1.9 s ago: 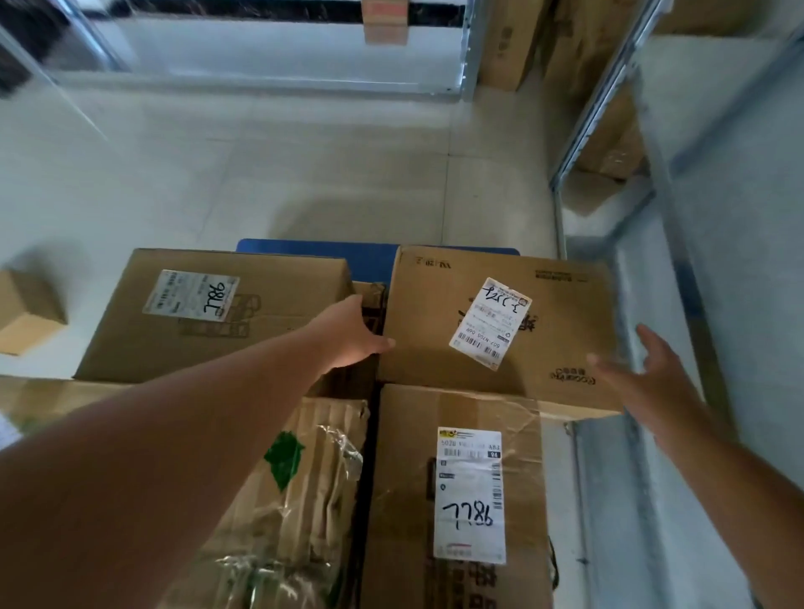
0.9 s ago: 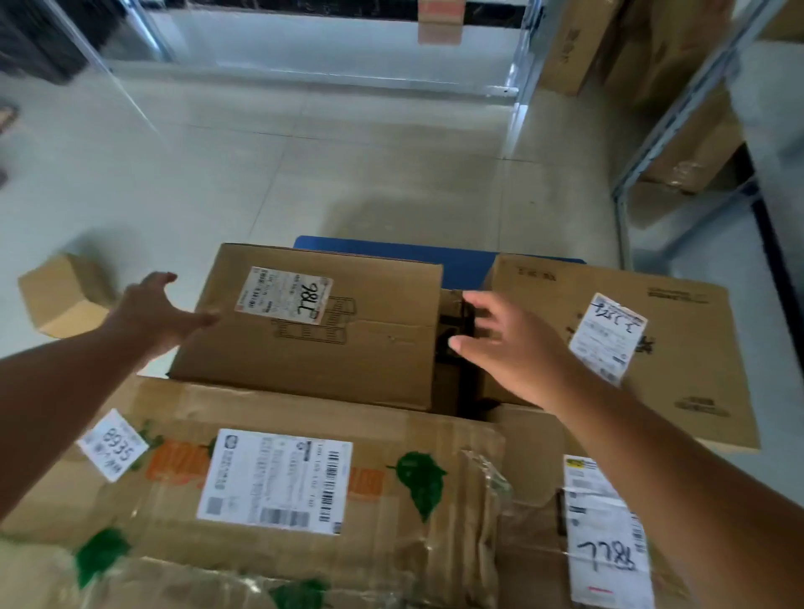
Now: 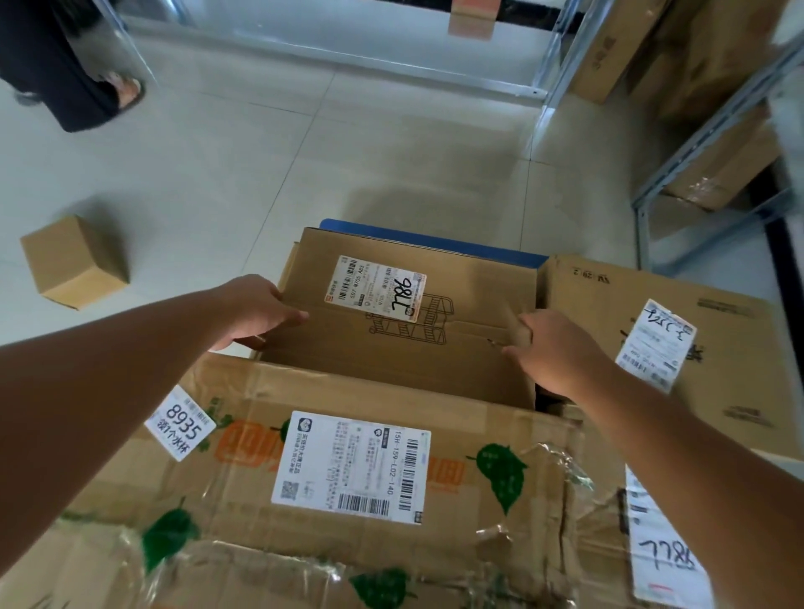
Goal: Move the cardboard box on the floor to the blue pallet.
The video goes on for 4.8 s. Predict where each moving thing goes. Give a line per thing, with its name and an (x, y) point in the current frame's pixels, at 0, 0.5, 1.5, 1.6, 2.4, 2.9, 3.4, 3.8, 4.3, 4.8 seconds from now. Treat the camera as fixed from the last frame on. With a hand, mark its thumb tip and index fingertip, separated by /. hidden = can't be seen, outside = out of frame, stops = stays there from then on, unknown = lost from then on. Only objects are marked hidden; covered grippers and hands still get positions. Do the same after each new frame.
brown cardboard box with line drawing and numbered label: (404, 316) (432, 334) (432, 334) (432, 334) hidden hidden hidden hidden hidden hidden
left hand: (308, 317)/(293, 316) (466, 288)/(451, 192) unknown
right hand: (503, 347)/(519, 321) (575, 303)/(572, 240) unknown

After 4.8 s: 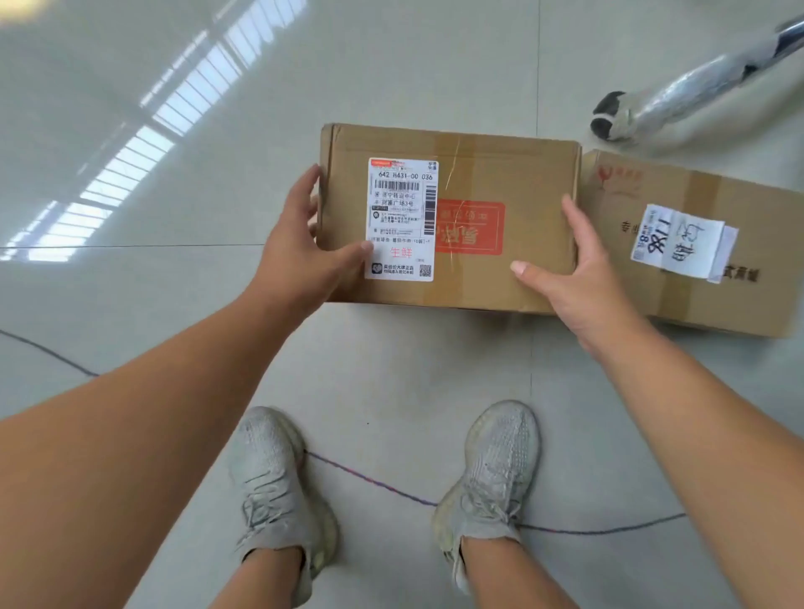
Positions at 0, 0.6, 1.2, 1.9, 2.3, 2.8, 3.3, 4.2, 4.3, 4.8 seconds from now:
cardboard box with red stamp and white shipping label: (448, 219) (784, 64) hidden hidden hidden hidden hidden hidden hidden outside

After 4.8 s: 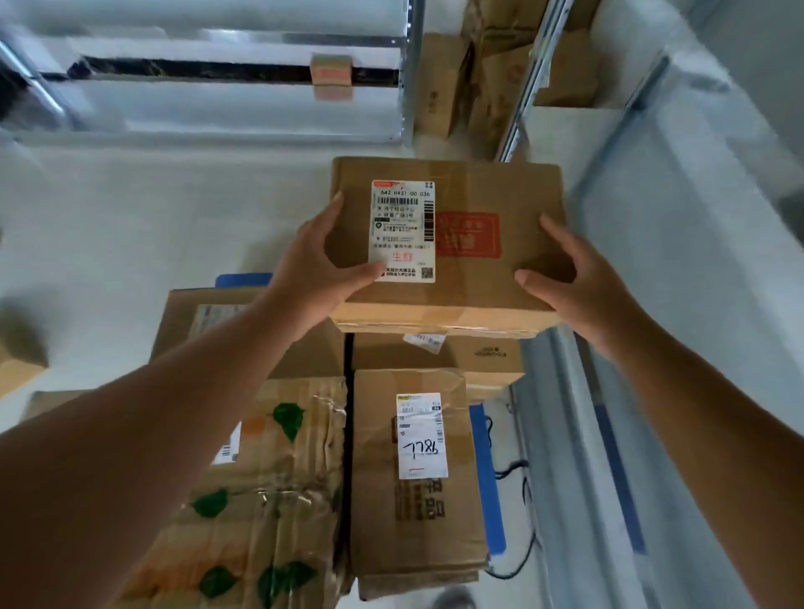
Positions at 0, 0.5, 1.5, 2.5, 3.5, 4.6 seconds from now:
cardboard box with red stamp and white shipping label: (446, 242) (435, 276) (443, 282) stops
narrow cardboard box with black print and 7786 label: (416, 467) (416, 467) (416, 467) (422, 480) (419, 505) (418, 489)
left hand: (384, 271)/(337, 194) (392, 304)/(359, 248) (413, 509)/(399, 454) (425, 608)/(372, 545) outside outside
right hand: (516, 275)/(542, 216) (495, 305)/(511, 261) (467, 502)/(479, 444) outside/(470, 525) outside/(506, 546) (458, 607)/(469, 556)

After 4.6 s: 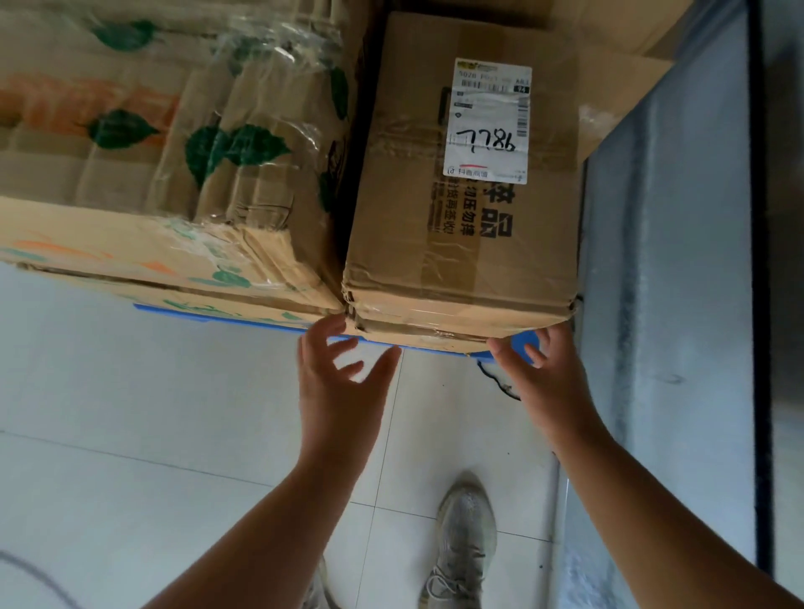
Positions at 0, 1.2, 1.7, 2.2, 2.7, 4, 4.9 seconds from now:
narrow cardboard box with black print and 7786 label: (467, 170) (475, 170) (465, 176) (455, 217) stops
left hand: (394, 349)/(349, 315) (410, 358)/(381, 282) (399, 310)/(373, 244) (413, 328)/(391, 258) unknown
right hand: (490, 342)/(515, 299) (519, 325)/(559, 262) (521, 325)/(553, 256) (532, 313)/(566, 236) unknown

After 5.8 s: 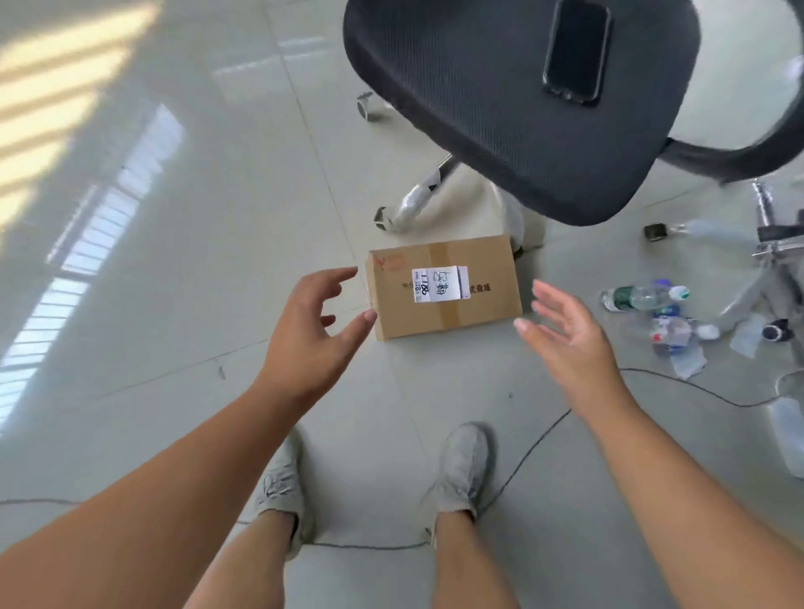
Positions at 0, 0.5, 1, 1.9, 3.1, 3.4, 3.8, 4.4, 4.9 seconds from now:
left hand: (369, 310)/(356, 267) (405, 316)/(378, 282) (415, 326)/(391, 279) unknown
right hand: (516, 324)/(532, 284) (494, 309)/(511, 280) (512, 343)/(534, 311) unknown

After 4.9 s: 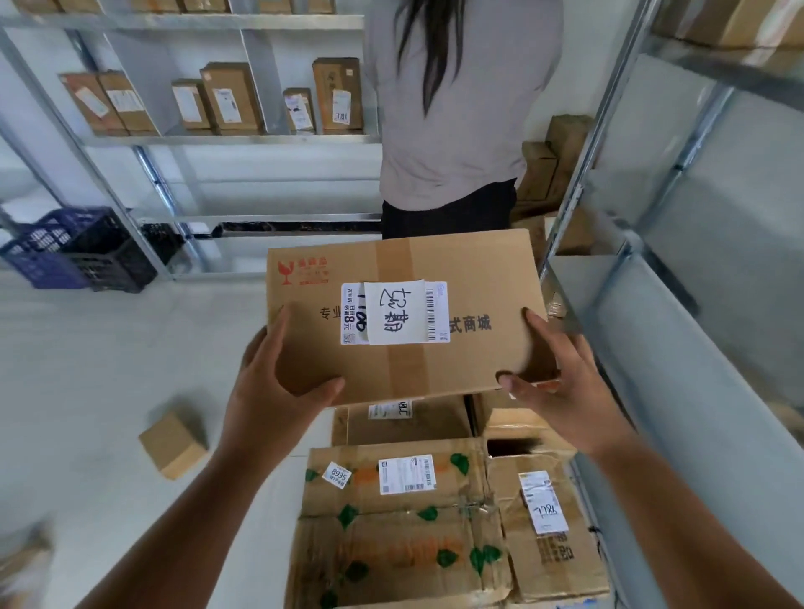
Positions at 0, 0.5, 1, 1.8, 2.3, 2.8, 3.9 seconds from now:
cardboard box with red wine-glass mark and handwritten note: (407, 316) (394, 366) (410, 402) (412, 402) stops
left hand: (336, 382)/(282, 307) (355, 394)/(326, 354) (378, 429)/(354, 393) (374, 419)/(360, 390) (369, 340)/(364, 294) (450, 542)/(399, 399) unknown
right hand: (500, 385)/(530, 309) (443, 396)/(458, 360) (456, 421)/(465, 397) (456, 427)/(466, 407) (450, 352)/(469, 318) (694, 606)/(633, 400) unknown

